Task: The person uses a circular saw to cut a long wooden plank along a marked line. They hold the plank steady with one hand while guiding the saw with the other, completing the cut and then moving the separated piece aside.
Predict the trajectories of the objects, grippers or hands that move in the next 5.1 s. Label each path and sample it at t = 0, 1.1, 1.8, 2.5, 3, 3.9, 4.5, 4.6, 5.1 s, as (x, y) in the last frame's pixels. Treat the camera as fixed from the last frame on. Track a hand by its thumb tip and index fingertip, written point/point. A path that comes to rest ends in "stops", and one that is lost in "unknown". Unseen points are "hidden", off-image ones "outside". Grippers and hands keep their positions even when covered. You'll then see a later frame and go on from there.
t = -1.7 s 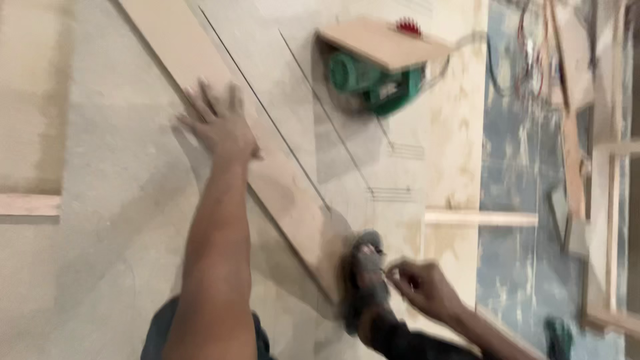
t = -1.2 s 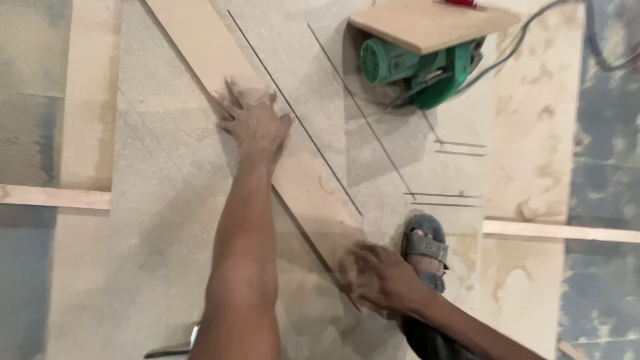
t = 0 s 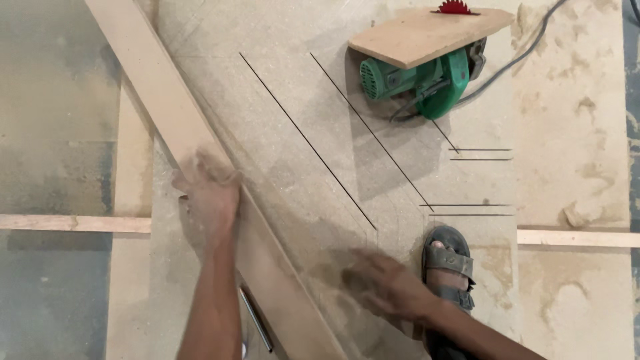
long wooden plank: (208, 185) (287, 170) (220, 207) (215, 197) (211, 204) (222, 209) (221, 204) stops
left hand: (242, 169)/(193, 148) (316, 162)/(265, 131) (238, 217)/(213, 198) (244, 187)/(203, 165) (238, 185)/(202, 162) (245, 186)/(204, 159) (240, 181)/(203, 156) (241, 180)/(201, 153) (239, 179)/(197, 152)
right hand: (360, 296)/(349, 264) (365, 293)/(374, 283) (321, 331)/(325, 295) outside/(303, 303) (300, 349)/(294, 318) (310, 351)/(294, 313) (311, 356)/(298, 322) stops

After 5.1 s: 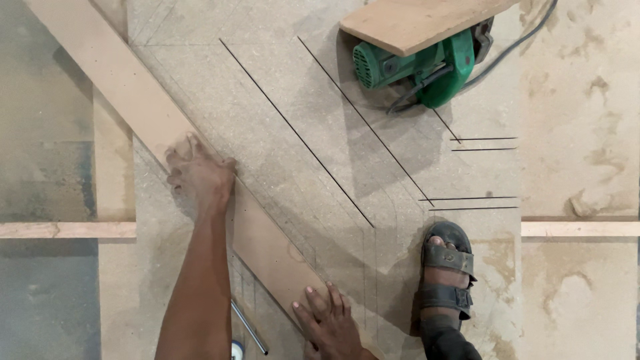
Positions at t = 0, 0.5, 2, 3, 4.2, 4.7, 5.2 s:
long wooden plank: (212, 188) (210, 185) (211, 187) (228, 175) (233, 164) (243, 173) (239, 177)
green circular saw with wooden base plate: (422, 50) (422, 50) (422, 50) (422, 50) (481, 60) (433, 115) (370, 191)
left hand: (234, 164)/(190, 136) (237, 164)/(192, 137) (236, 164)/(190, 135) (256, 190)/(219, 131) (272, 195)/(220, 132) (279, 199)/(229, 139) (279, 202)/(230, 142)
right hand: (311, 339)/(297, 306) (314, 340)/(296, 305) (316, 343)/(299, 306) (386, 356)/(386, 325) (514, 87)/(487, 86) (481, 121)/(475, 110) (431, 251)/(432, 239)

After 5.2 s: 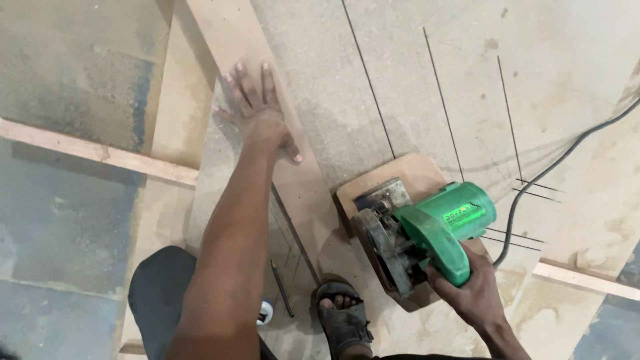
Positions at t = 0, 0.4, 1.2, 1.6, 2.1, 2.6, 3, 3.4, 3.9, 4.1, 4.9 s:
long wooden plank: (263, 115) (268, 115) (273, 112) (277, 115) (274, 115) (277, 117) (278, 117) (278, 118) stops
green circular saw with wooden base plate: (418, 232) (391, 237) (421, 216) (480, 197) (436, 198) (414, 217) (411, 217) (407, 219) (441, 210) (437, 213) (396, 210)
left hand: (300, 159)/(260, 64) (301, 151)/(264, 55) (308, 155)/(270, 59) (314, 156)/(271, 62) (310, 156)/(269, 66) (310, 157)/(272, 62) (311, 158)/(273, 65) (311, 160)/(273, 65) (312, 157)/(274, 66) (312, 157)/(272, 64) (315, 161)/(275, 67)
right hand: (430, 271)/(432, 255) (407, 257)/(417, 247) (412, 257)/(421, 248) (415, 255)/(422, 226) (414, 258)/(417, 236) (418, 261)/(423, 254) (420, 263)/(427, 265) (420, 263)/(426, 263) (467, 246)/(475, 237) (462, 245)/(471, 237) (426, 252)/(433, 249)

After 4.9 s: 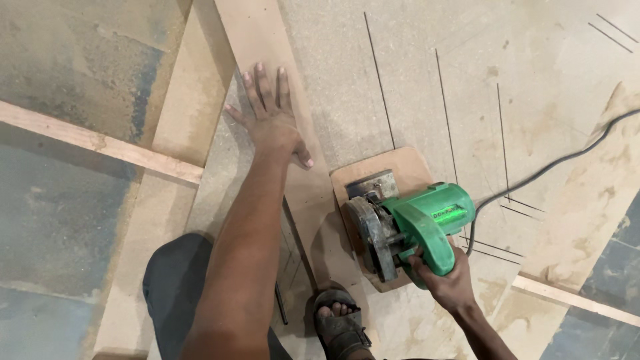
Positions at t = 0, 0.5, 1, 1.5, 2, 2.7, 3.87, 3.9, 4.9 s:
green circular saw with wooden base plate: (404, 224) (404, 223) (402, 222) (399, 216) (393, 209) (386, 170) (380, 140) (381, 141) (382, 122)
left hand: (309, 166)/(276, 68) (308, 167)/(276, 68) (309, 166)/(277, 68) (311, 163)/(278, 66) (308, 164)/(278, 66) (310, 158)/(278, 63) (299, 115)/(282, 66) (299, 114)/(283, 66) (291, 103)/(287, 61)
right hand: (412, 261)/(419, 258) (410, 262)/(416, 262) (408, 262)/(414, 263) (401, 258)/(408, 261) (396, 250)/(402, 252) (387, 210)/(394, 212) (380, 180)/(387, 175) (380, 181)/(387, 175) (381, 159)/(388, 153)

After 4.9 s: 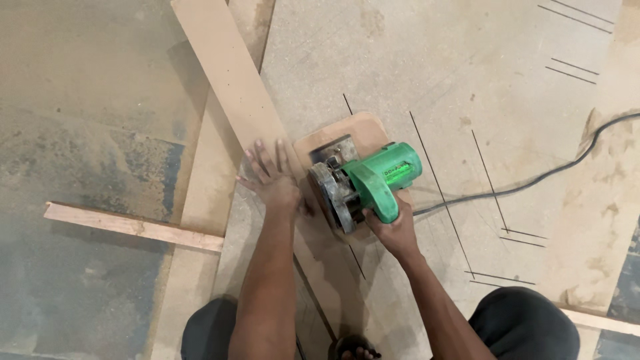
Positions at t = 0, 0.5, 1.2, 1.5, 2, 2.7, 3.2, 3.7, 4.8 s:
long wooden plank: (283, 184) (285, 184) (285, 180) (285, 178) (286, 179) (284, 170) (284, 170) (284, 169) (286, 165)
green circular saw with wooden base plate: (361, 180) (353, 162) (340, 125) (342, 121) (337, 108) (329, 84) (327, 78) (324, 72) (332, 82)
left hand: (287, 173)/(278, 140) (293, 169)/(281, 135) (293, 177)/(277, 132) (295, 178)/(279, 129) (299, 180)/(279, 130) (305, 193)/(279, 124) (305, 194)/(280, 124) (306, 195)/(279, 124) (307, 186)/(280, 119)
right hand: (366, 212)/(371, 206) (360, 189)/(365, 186) (342, 150)/(350, 149) (343, 148)/(351, 147) (337, 132)/(343, 129) (330, 103)/(335, 104) (327, 96)/(332, 95) (324, 90)/(330, 90) (336, 104)/(341, 102)

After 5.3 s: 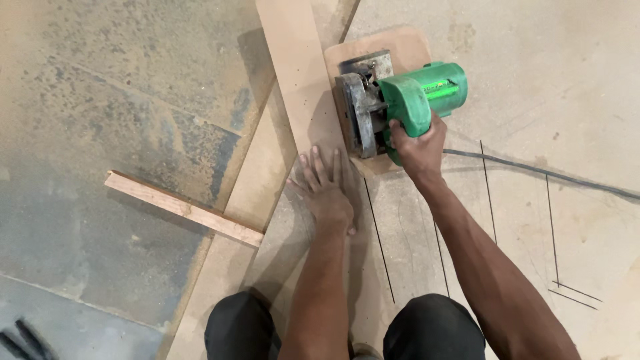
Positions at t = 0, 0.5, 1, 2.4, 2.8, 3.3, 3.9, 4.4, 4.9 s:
long wooden plank: (331, 195) (332, 195) (333, 195) (332, 200) (331, 201) (326, 196) (329, 230) stops
green circular saw with wooden base plate: (395, 103) (394, 96) (397, 100) (389, 99) (390, 106) (413, 206) (420, 246) (431, 280) (432, 287)
left hand: (348, 225)/(333, 148) (349, 228)/(334, 149) (352, 223)/(333, 148) (345, 214)/(330, 145) (352, 232)/(332, 154) (333, 185)/(327, 150) (339, 221)/(340, 180) (359, 268)/(335, 183) (357, 271)/(334, 187)
right hand: (393, 121)/(397, 117) (392, 115)/(397, 114) (392, 118)/(398, 116) (388, 112)/(393, 110) (388, 120)/(393, 118) (416, 236)/(422, 227) (427, 283)/(432, 275) (438, 326)/(442, 320) (441, 334)/(445, 332)

